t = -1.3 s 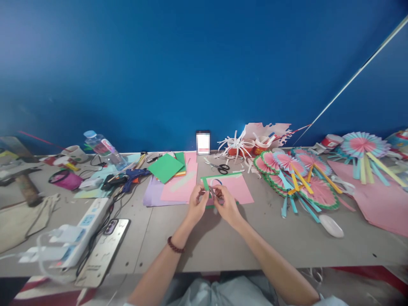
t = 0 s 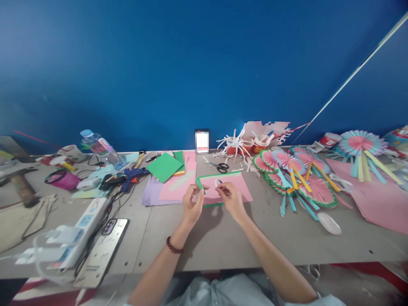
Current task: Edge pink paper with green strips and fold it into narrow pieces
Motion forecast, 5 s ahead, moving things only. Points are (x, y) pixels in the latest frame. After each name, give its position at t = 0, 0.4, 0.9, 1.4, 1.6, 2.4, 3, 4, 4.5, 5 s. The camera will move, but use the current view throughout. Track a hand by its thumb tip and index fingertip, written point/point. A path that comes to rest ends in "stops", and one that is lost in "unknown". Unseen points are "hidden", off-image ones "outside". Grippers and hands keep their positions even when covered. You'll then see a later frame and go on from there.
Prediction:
short green paper strip: (199, 184) (197, 179) (201, 184) (204, 186) (206, 187) (210, 191) stops
roll of double-sided tape: (220, 188) (221, 198) (220, 208) (220, 210) (220, 210) (223, 209) stops
left hand: (204, 191)/(206, 191) (201, 184)/(199, 186) (204, 185)/(202, 188) (206, 187)/(203, 187) (206, 186)/(206, 188) (210, 191)/(210, 192) stops
right hand: (218, 189)/(217, 190) (217, 189)/(218, 190) (215, 193)/(218, 194) stops

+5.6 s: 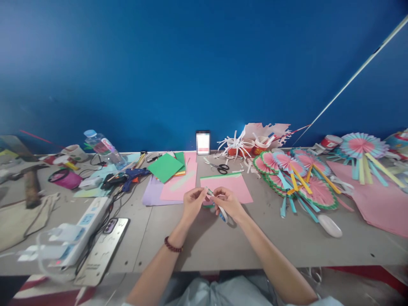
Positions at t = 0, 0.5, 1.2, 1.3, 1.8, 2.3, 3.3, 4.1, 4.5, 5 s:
roll of double-sided tape: (222, 212) (223, 210) (223, 209) (223, 209) (223, 206) (222, 196) stops
right hand: (210, 197)/(214, 196) (212, 197)/(215, 194) (213, 196)/(214, 193) (212, 196)/(214, 192) (212, 195)/(214, 189) (214, 194)/(218, 187) (215, 193)/(214, 191) (216, 193)/(211, 189) (216, 193)/(210, 189) (215, 192)/(214, 196)

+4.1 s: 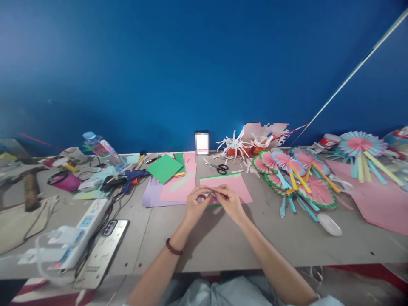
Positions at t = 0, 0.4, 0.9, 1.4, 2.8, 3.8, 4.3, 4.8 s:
short green paper strip: (210, 191) (210, 191) (210, 191) (209, 197) (211, 196) (216, 192) (218, 188) (212, 190)
roll of double-sided tape: (219, 197) (219, 197) (220, 197) (221, 197) (200, 164) (193, 165) stops
left hand: (212, 194)/(212, 193) (211, 194)/(212, 193) (210, 194)/(212, 193) (212, 195)/(214, 195) (213, 194)/(208, 190) (218, 197)/(217, 199) (215, 196)/(215, 197) (212, 195)/(214, 196)
right hand: (216, 193)/(210, 189) (215, 193)/(209, 190) (214, 193)/(214, 197) (215, 192)/(215, 196) (203, 169)/(202, 171) (213, 190)/(218, 194) (220, 186)/(222, 179) (216, 194)/(212, 194)

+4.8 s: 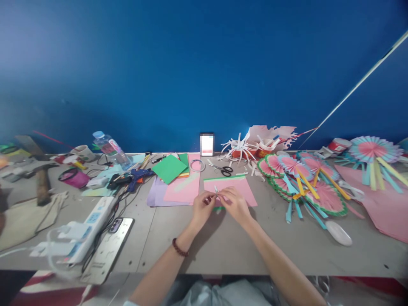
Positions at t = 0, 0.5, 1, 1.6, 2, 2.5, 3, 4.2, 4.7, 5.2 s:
short green paper strip: (216, 192) (218, 197) (218, 197) (218, 196) (219, 195) (217, 190) (214, 195) (224, 198) (246, 191) (245, 204)
white tape backing strip: hidden hidden hidden hidden (225, 189) (235, 172) (182, 175) stops
left hand: (217, 197)/(218, 198) (218, 197)/(220, 200) (217, 198)/(218, 199) (216, 197)/(217, 199) (215, 198)/(217, 199) (215, 195)/(216, 196) (215, 196)/(214, 196) (224, 200)/(217, 200) (234, 222)/(240, 215) (236, 225)/(240, 218)
right hand: (220, 196)/(216, 196) (221, 195)/(218, 197) (221, 194)/(218, 197) (221, 196)/(218, 197) (229, 188)/(227, 190) (239, 167)/(239, 168) (187, 173)/(184, 174) (227, 194)/(224, 194) (248, 195)/(247, 192) (246, 204)/(247, 208)

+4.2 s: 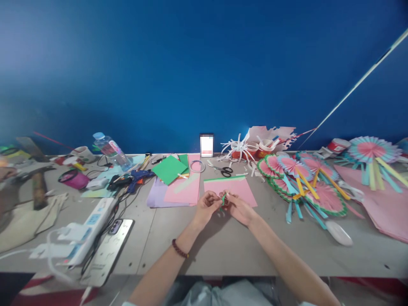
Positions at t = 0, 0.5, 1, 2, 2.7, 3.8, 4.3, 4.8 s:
short green paper strip: (224, 199) (246, 191) (245, 205) stops
left hand: (224, 201)/(217, 200) (234, 222)/(240, 215) (236, 226)/(240, 219) (240, 229)/(244, 216) (243, 233)/(245, 216) stops
right hand: (227, 194)/(224, 195) (248, 195)/(247, 193) (246, 205)/(247, 209) (245, 206)/(248, 210) (246, 206)/(248, 210) (246, 208)/(249, 211) (250, 206)/(252, 203) (252, 206)/(254, 206)

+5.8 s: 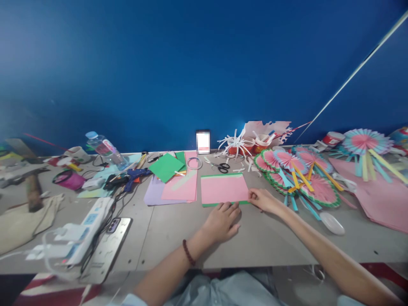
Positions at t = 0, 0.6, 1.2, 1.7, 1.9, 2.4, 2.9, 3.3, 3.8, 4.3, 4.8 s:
short green paper strip: (244, 202) (245, 202) (247, 203) (247, 206) (249, 206) (247, 206) (242, 188) (230, 171) (220, 179) hidden hidden
pink sheet with green edges: (225, 190) (225, 190) (225, 190) (226, 190) (226, 190) (226, 190) (226, 192) (228, 206) (230, 220) (221, 233) (220, 226)
left hand: (240, 227)/(241, 211) (240, 227)/(241, 211) (240, 228)/(242, 211) (236, 216)/(236, 205) (235, 216)/(235, 208) (234, 214)/(236, 207) (232, 201)/(234, 202) (228, 196)/(229, 194) (220, 185)/(220, 185) (221, 194)/(220, 196) (219, 195)/(217, 198)
right hand: (249, 200)/(251, 200) (252, 200)/(253, 201) (253, 199)/(254, 200) (246, 195)/(247, 195) (252, 197)/(252, 197) (253, 204)/(252, 203) (246, 188)/(239, 186) (241, 178)/(238, 176) (229, 185)/(230, 186) (220, 191)/(222, 191) (223, 187)/(225, 187)

